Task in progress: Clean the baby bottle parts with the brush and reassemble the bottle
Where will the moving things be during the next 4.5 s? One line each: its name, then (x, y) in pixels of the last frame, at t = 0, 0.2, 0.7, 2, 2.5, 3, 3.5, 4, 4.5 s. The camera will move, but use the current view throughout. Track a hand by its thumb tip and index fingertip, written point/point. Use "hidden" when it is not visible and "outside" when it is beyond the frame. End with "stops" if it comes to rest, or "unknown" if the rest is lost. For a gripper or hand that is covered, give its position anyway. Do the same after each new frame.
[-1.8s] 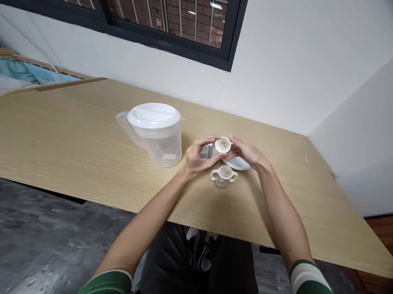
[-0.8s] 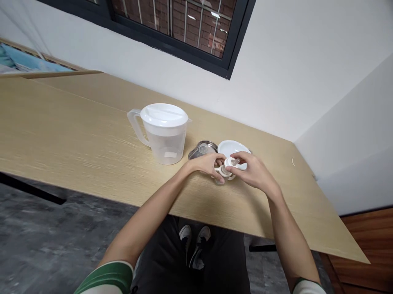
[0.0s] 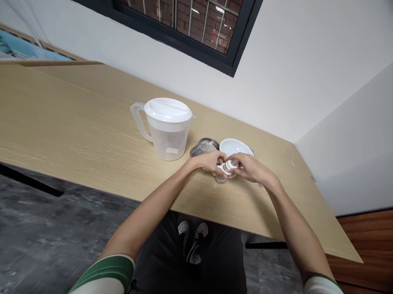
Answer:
right hand: (232, 169)/(226, 163) (232, 171)/(224, 164) (233, 172)/(222, 166) (231, 173)/(224, 164) (227, 173)/(232, 167) (217, 163)/(235, 170) (230, 174)/(228, 166) (226, 175)/(228, 163) (223, 165)/(232, 164)

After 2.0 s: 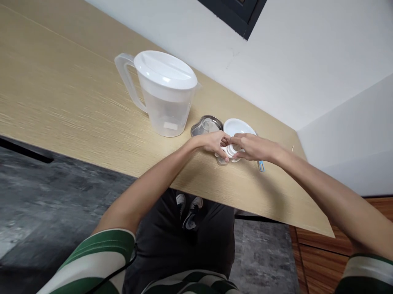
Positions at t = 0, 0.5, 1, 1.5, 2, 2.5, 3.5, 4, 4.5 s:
white bottle collar with nipple: (233, 150) (232, 148) (232, 152) (232, 149) (232, 148) (232, 148) (227, 155) (225, 156) (231, 153)
baby bottle with handles: (224, 157) (224, 156) (225, 158) (224, 157) (225, 157) (224, 158) (221, 166) (219, 166) (225, 161)
clear bottle cap: (208, 125) (208, 125) (208, 125) (208, 125) (208, 125) (208, 125) (208, 125) (204, 124) (251, 138)
left hand: (226, 162)/(231, 150) (227, 162)/(228, 149) (227, 163)/(223, 148) (226, 162)/(231, 150) (227, 162)/(233, 148) (227, 163)/(232, 147) (216, 166)/(234, 155) (211, 167)/(233, 155) (226, 165)/(237, 150)
right hand: (234, 156)/(227, 146) (229, 156)/(235, 150) (220, 144)/(239, 153) (233, 157)/(231, 148) (229, 158)/(232, 145) (226, 147)/(235, 146) (214, 114)/(216, 120) (201, 121)/(208, 120) (254, 141)/(257, 128)

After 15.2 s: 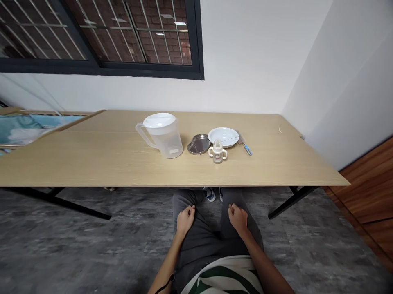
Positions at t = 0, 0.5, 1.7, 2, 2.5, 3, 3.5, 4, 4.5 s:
left hand: (193, 207)/(192, 216) (194, 207)/(193, 216) (193, 207)/(193, 215) (193, 207)/(193, 215) (193, 206)/(193, 215) (193, 206)/(193, 216) (199, 207)/(193, 218) (218, 156)/(211, 141) (220, 154)/(217, 153)
right hand: (231, 206)/(231, 212) (235, 204)/(240, 197) (234, 205)/(235, 200) (234, 205)/(235, 200) (234, 205)/(235, 200) (234, 205)/(235, 200) (228, 207)/(227, 206) (214, 149)/(222, 141) (211, 150)/(219, 147)

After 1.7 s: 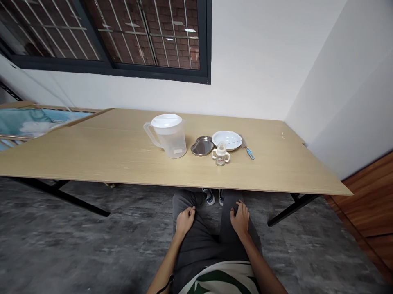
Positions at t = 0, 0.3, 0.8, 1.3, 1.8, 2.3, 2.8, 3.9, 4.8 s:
white bottle collar with nipple: (221, 150) (221, 150) (221, 150) (221, 150) (221, 150) (221, 149) (221, 153) (226, 156) (227, 156)
left hand: (193, 208)/(193, 217) (193, 208)/(193, 217) (193, 208)/(192, 217) (193, 208)/(192, 217) (200, 209)/(193, 219) (222, 158)/(215, 143) (223, 157)/(220, 155) (222, 160)/(220, 156) (224, 160)/(221, 156)
right hand: (234, 209)/(236, 204) (234, 209)/(236, 204) (234, 209)/(236, 204) (234, 209)/(236, 204) (228, 210)/(227, 209) (217, 151)/(226, 144) (214, 152)/(222, 150) stops

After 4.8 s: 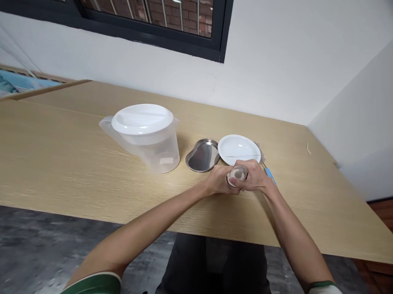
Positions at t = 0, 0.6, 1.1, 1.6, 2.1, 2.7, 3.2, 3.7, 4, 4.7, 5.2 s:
white bottle collar with nipple: (238, 174) (240, 173) (237, 175) (235, 175) (232, 176) (230, 176) (227, 173) (226, 175) (225, 176) (230, 178) (230, 177)
baby bottle with handles: (233, 180) (234, 179) (237, 184) (235, 183) (232, 183) (228, 183) (222, 179) (222, 181) (225, 184) stops
clear bottle cap: (239, 172) (241, 171) (265, 154) (252, 159) (249, 160) (241, 150) stops
right hand: (230, 178)/(240, 176) (230, 177)/(240, 176) (254, 153)/(260, 144) (243, 158)/(249, 153) (241, 158)/(245, 157) (242, 174)/(242, 162) (227, 180)/(236, 173) (229, 183)/(230, 173) (234, 182)/(235, 159) (227, 193)/(231, 154) (230, 189)/(231, 160)

